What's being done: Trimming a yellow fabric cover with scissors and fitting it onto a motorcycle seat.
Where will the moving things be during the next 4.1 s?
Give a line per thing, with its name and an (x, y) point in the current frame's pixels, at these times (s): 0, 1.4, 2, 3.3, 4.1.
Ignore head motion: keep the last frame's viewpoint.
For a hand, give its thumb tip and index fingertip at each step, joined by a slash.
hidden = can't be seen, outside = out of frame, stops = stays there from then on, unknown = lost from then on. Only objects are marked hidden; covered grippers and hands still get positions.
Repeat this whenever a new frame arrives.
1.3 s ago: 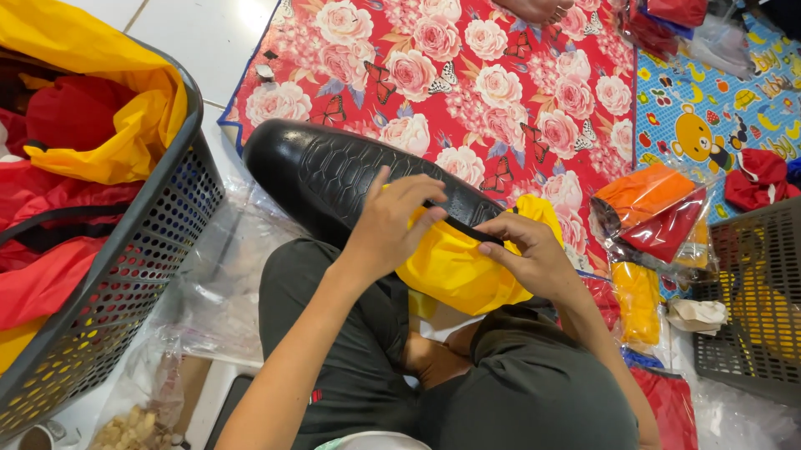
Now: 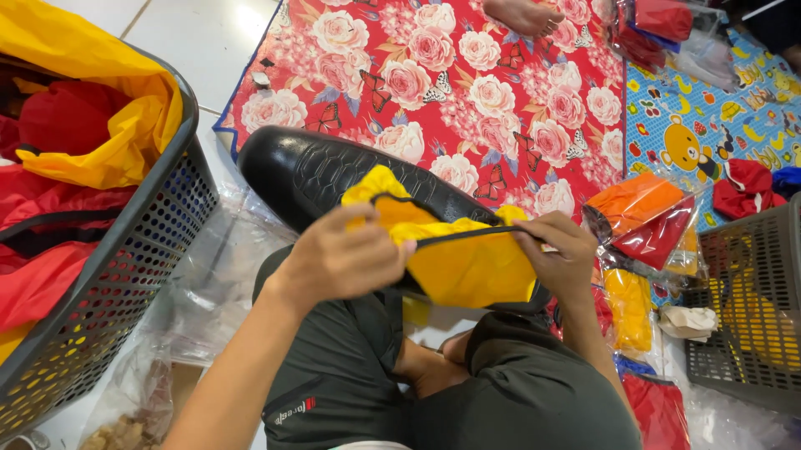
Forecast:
yellow fabric cover with black trim: (453, 250) (429, 269) (444, 292) (452, 290) (478, 253)
left hand: (410, 248)/(403, 255) (379, 192)/(373, 187) (475, 272)/(475, 251) (482, 259)/(478, 247) (455, 231)/(452, 222)
right hand: (510, 230)/(516, 223) (521, 261)/(505, 262) (495, 267)/(480, 257) (497, 272)/(486, 275) (563, 302)/(564, 295)

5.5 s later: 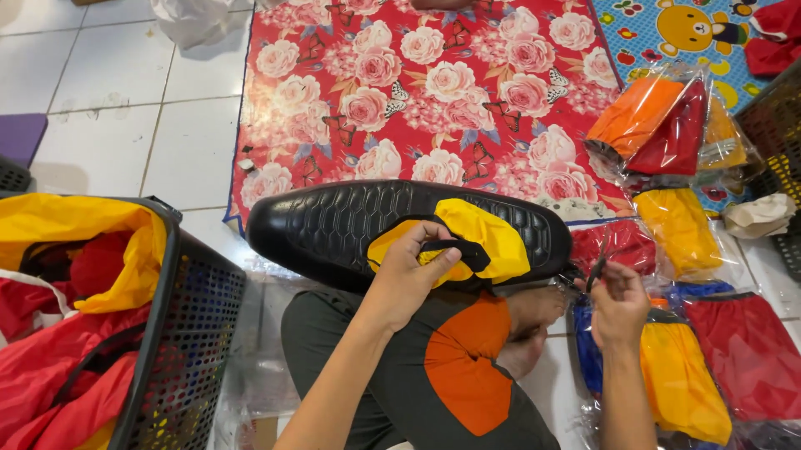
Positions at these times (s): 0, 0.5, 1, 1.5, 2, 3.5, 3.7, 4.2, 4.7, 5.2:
yellow fabric cover with black trim: (457, 243) (456, 244) (450, 244) (445, 246) (443, 247) stops
black-handled scissors: (597, 269) (528, 287) (521, 284) (520, 279) (521, 277) (518, 284) (516, 285) (531, 289) (510, 292) (524, 289)
left hand: (458, 251)/(453, 243) (468, 270)/(461, 264) (467, 273)/(460, 263) (467, 274)/(461, 266) (468, 276)/(462, 264) (468, 281)/(460, 266) (468, 280)/(460, 263) (465, 273)/(456, 262) (466, 275)/(457, 260) (464, 276)/(459, 250)
right hand: (588, 279)/(607, 265) (533, 307)/(555, 282) (530, 306)/(549, 278) (529, 299)/(548, 273) (539, 288)/(556, 272) (529, 300)/(544, 281) (524, 300)/(542, 286) (530, 303)/(551, 289) (524, 316)/(530, 290) (528, 317)/(528, 290)

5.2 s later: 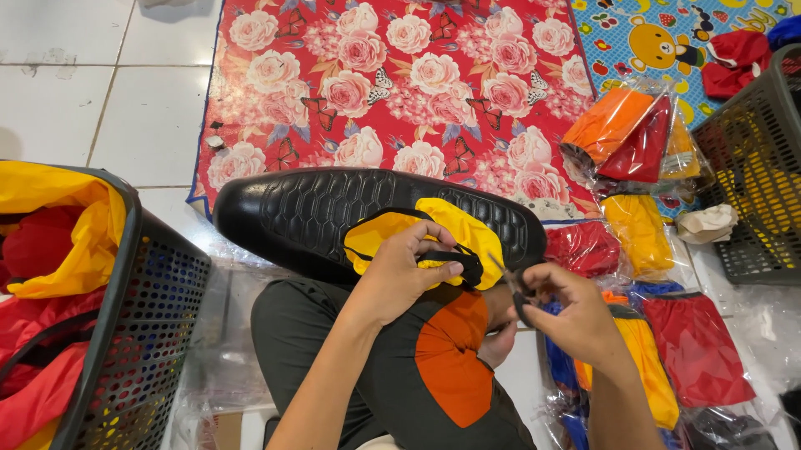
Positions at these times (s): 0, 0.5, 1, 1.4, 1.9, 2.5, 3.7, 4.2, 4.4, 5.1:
black-handled scissors: (513, 284) (492, 293) (503, 300) (523, 277) (504, 267) (500, 269) (506, 271) (505, 266) (506, 265) (497, 268)
left hand: (461, 268)/(456, 243) (463, 270)/(457, 243) (461, 267)/(459, 237) (447, 254)/(453, 237) stops
right hand: (516, 311)/(517, 284) (505, 319)/(501, 295) (501, 327)/(497, 304) (520, 291)/(532, 262) (509, 289)/(531, 259) (514, 291)/(527, 262) (521, 293)/(532, 266) (523, 284)/(533, 261) (523, 278)/(534, 258) (509, 288)/(520, 263)

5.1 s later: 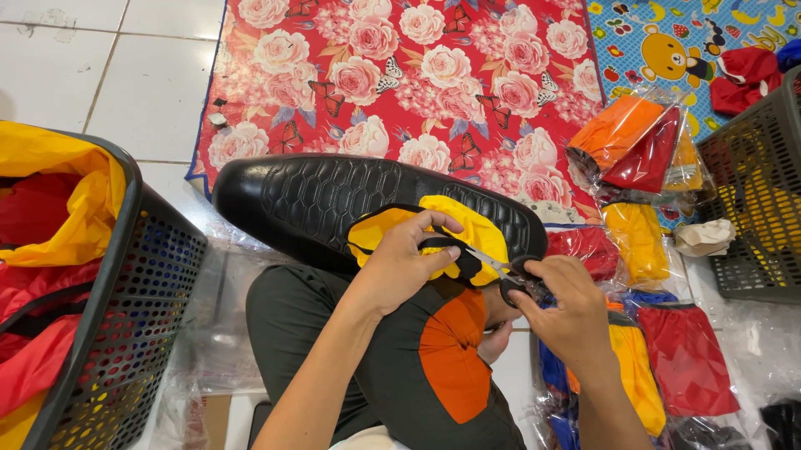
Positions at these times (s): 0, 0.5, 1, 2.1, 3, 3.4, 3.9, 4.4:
black-handled scissors: (503, 270) (504, 269) (504, 271) (504, 267) (510, 264) (510, 262) (509, 256) (509, 252)
left hand: (458, 250)/(462, 237) (458, 252)/(461, 238) (461, 257)/(463, 240) (460, 260)/(464, 230) (460, 262)/(464, 230) (460, 264)/(463, 229) (458, 263)/(457, 224) (454, 261)/(454, 220)
right hand: (514, 291)/(527, 266) (517, 289)/(525, 267) (519, 293)/(527, 273) (518, 286)/(531, 263) (527, 283)/(543, 257) (528, 278)/(538, 252) (523, 270)/(535, 247) (523, 262)/(532, 244)

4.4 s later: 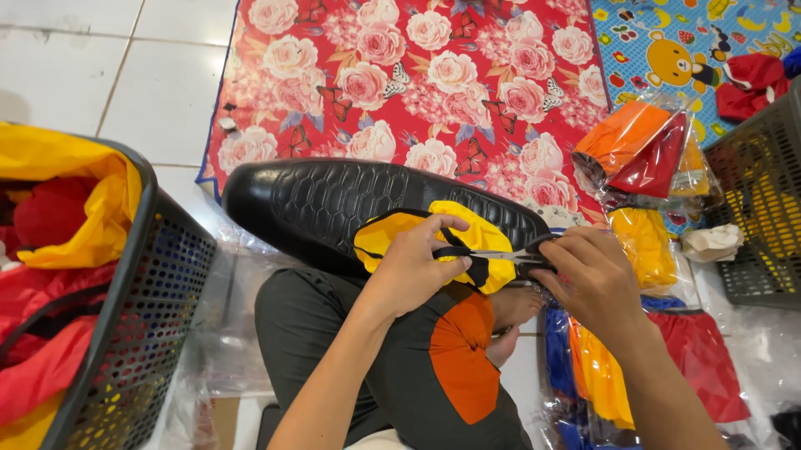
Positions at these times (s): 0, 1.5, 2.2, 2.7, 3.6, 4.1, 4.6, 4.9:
yellow fabric cover with black trim: (446, 243) (456, 244) (479, 253) (474, 255) (356, 277) (409, 227) (420, 287) (406, 301)
black-handled scissors: (516, 256) (535, 359) hidden hidden hidden hidden hidden hidden
left hand: (462, 264)/(462, 224) (468, 252)/(467, 251) (510, 224)/(505, 237) (511, 223)/(512, 221) (309, 310)/(296, 286) (303, 294)/(307, 290) (417, 242)/(402, 214) (400, 253)/(400, 233)
right hand: (530, 266)/(539, 248) (528, 368)/(536, 378) (535, 379)/(533, 390) (551, 289)/(571, 256) (386, 171)/(372, 172) (449, 145)/(428, 148) (430, 203)/(412, 206) (433, 244)/(415, 229)

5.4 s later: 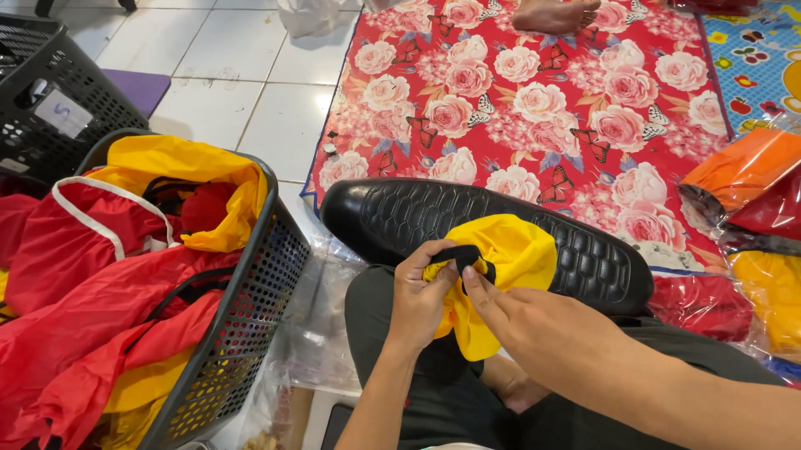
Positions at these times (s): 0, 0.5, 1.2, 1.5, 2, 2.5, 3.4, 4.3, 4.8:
yellow fabric cover with black trim: (493, 275) (485, 298) (472, 364) (451, 352) (473, 374) (469, 389) (440, 394) (461, 392) (451, 394)
left hand: (457, 261)/(464, 246) (442, 270)/(446, 258) (460, 305)/(459, 302) (462, 301)/(464, 299) (472, 311)/(461, 302) (464, 307)/(450, 294) (468, 297)/(468, 293) (461, 301)/(475, 280) (464, 305)/(477, 284)
right hand: (520, 405)/(468, 281) (510, 385)/(455, 320) (487, 311)/(478, 311) (466, 328)/(475, 317) (486, 273)/(489, 286) (497, 276)/(485, 276) (466, 296)/(468, 305) (482, 289)/(480, 296) (465, 307)/(461, 300)

